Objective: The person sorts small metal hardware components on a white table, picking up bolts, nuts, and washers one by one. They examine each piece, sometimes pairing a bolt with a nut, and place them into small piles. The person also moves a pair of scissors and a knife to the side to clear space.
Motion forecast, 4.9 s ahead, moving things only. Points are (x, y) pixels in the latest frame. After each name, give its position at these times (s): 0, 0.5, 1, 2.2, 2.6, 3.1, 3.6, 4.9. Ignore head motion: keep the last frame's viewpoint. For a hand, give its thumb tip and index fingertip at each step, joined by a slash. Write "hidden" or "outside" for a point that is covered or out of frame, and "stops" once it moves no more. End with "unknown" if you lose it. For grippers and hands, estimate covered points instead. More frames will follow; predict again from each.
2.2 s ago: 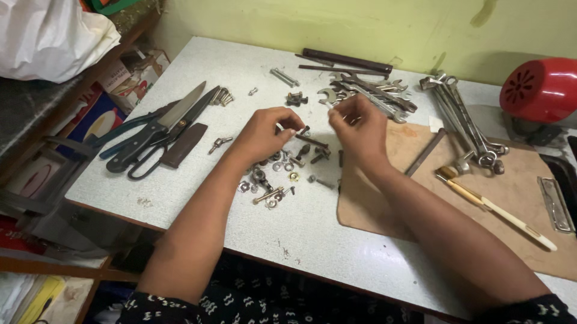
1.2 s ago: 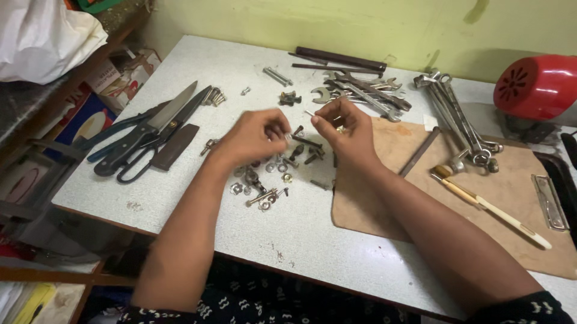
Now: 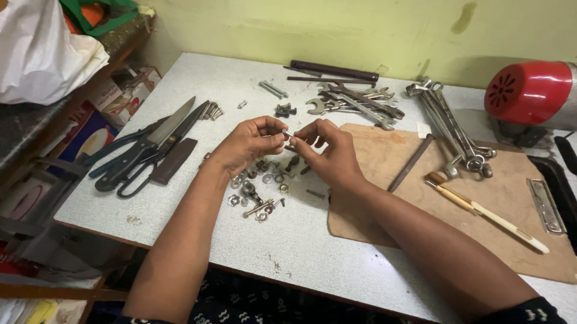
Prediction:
thin silver bolt: (288, 135) (292, 134) (292, 135) (288, 137) (288, 136) (288, 135) (311, 122) (287, 142)
left hand: (283, 137)/(286, 130) (285, 136)/(288, 129) (287, 141)/(289, 127) (286, 136)/(286, 131) (286, 140)/(286, 129) (286, 133)/(288, 129) (277, 179)/(275, 164) (282, 147)/(281, 137)
right hand: (293, 142)/(299, 139) (297, 141)/(301, 139) (297, 141)/(301, 138) (293, 146)/(298, 142) (293, 145)/(297, 141) (293, 143)/(299, 140) (312, 125)/(311, 119) (294, 148)/(293, 140)

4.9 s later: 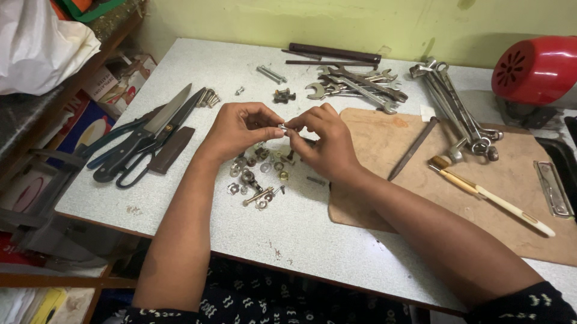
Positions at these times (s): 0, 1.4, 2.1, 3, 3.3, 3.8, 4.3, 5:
thin silver bolt: (285, 129) (289, 125) (285, 126) (290, 115) (286, 117) (288, 118) (288, 120) (291, 114)
small silver nut: (280, 127) (282, 126) (282, 125) (280, 117) (279, 114) (283, 116) (285, 118) (283, 111)
left hand: (280, 134)/(279, 124) (284, 132)/(280, 125) (284, 115)/(282, 128) (274, 102)/(268, 111) (275, 107)/(278, 104) (281, 111)/(284, 112) (285, 118)/(283, 115) (285, 116)/(286, 105)
right hand: (292, 135)/(291, 127) (292, 131)/(297, 122) (300, 129)/(295, 124) (294, 125)/(293, 117) (295, 125)/(295, 118) (295, 127)/(295, 118) (294, 129)/(295, 119) (298, 119)/(302, 113)

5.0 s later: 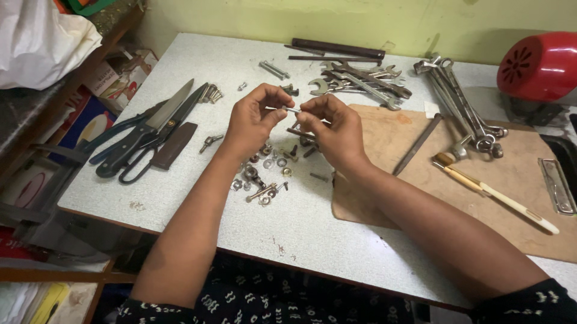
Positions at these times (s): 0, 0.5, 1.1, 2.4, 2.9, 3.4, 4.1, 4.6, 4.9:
small silver nut: (286, 108) (287, 110) (290, 110) (292, 112) (293, 115) (296, 114) (290, 111) stops
left hand: (287, 112)/(288, 102) (288, 115)/(288, 103) (291, 115)/(291, 103) (293, 117)/(293, 109) (294, 122)/(296, 110) (294, 119)/(295, 108) (295, 116)/(288, 111) stops
right hand: (300, 116)/(304, 110) (298, 120)/(304, 114) (297, 119)/(305, 112) (301, 121)/(306, 116) (307, 111)/(303, 113) (306, 111)/(301, 116) (302, 118)/(309, 111) (302, 117)/(305, 109) (304, 105)/(304, 104)

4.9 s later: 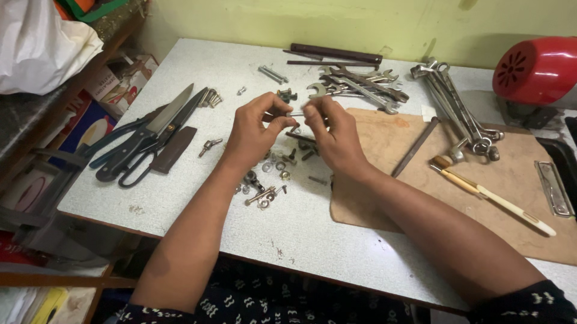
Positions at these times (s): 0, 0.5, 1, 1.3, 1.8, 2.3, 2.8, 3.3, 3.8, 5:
thin silver bolt: (297, 113) (297, 116) (300, 117) (301, 116) (303, 112) (295, 112) (292, 116) (300, 115) (301, 117) (239, 108)
left hand: (295, 119)/(288, 113) (293, 120)/(286, 112) (306, 122)/(296, 114) (307, 122)/(303, 111) (302, 116)/(298, 110) (285, 110)/(287, 116) (284, 111)/(289, 113) (297, 117)/(299, 110) (304, 120)/(304, 105) (240, 110)/(239, 97)
right hand: (304, 109)/(304, 109) (302, 119)/(307, 113) (307, 113)/(301, 114) (306, 115)/(298, 115) (313, 112)/(315, 108) (310, 120)/(309, 114) (297, 124)/(307, 123) (304, 118)/(303, 121) (306, 117)/(302, 116) (312, 112)/(310, 116)

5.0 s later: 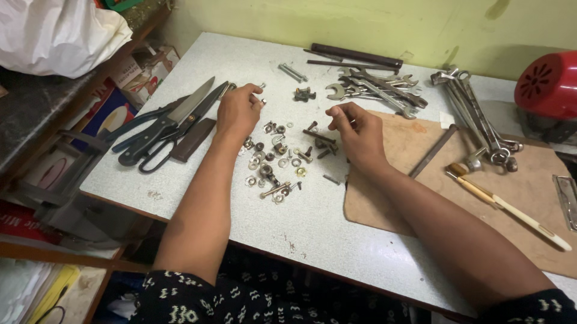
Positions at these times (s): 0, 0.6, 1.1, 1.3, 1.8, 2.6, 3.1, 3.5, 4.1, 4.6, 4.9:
thin silver bolt: (260, 103) (256, 102) (256, 102) (256, 102) (235, 99) (241, 96) stops
left hand: (260, 105)/(260, 92) (185, 79)/(188, 72) (256, 110)/(251, 93) (255, 108)/(252, 97) (236, 107)/(232, 100) (225, 97)/(226, 86) (227, 144)/(218, 122) (252, 158)/(257, 141) (271, 130)/(273, 123) (294, 141)/(291, 127) (312, 174)/(316, 147)
right hand: (333, 111)/(329, 115) (332, 111)/(328, 115) (324, 126)/(325, 118) (324, 127)/(324, 119) (324, 128)/(324, 120) (325, 128)/(325, 120) (334, 136)/(325, 127) (325, 137)/(322, 129) (332, 131)/(327, 127) (353, 137)/(335, 133) (353, 136)/(335, 132)

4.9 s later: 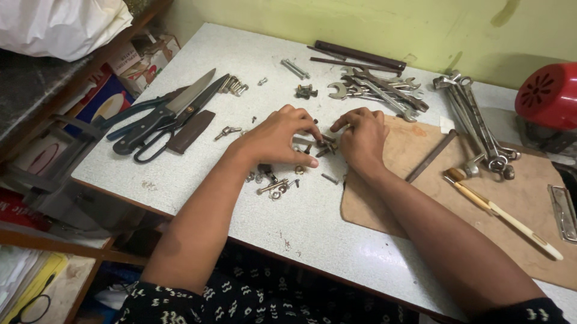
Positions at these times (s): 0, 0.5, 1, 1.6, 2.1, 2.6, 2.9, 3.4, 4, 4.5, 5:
dark bolt with wide round head: (325, 150) (325, 150) (330, 140) (329, 122) (317, 126) (316, 120) (313, 121) (316, 115) (317, 116) (319, 116) (316, 120)
small brass nut: hidden hidden hidden (281, 142) (314, 126) (313, 122) (310, 121) (314, 116) (313, 119) stops
left hand: (311, 170)/(316, 143) (269, 116)/(286, 113) (271, 129)/(276, 123) (275, 150)/(285, 141) (316, 136)/(321, 110) (310, 128)/(318, 113) (305, 127)/(311, 112) (308, 122)/(312, 107) (310, 127)/(316, 109) (312, 130)/(318, 111) (314, 132)/(320, 110)
right hand: (353, 134)/(335, 130) (331, 130)/(331, 126) (337, 149)/(326, 131) (335, 135)/(324, 119) (316, 135)/(320, 122) (316, 130)/(324, 119) (314, 132)/(320, 121) (316, 127)/(322, 115) (325, 111)/(317, 117) (326, 112)/(315, 126) (322, 123)/(323, 121)

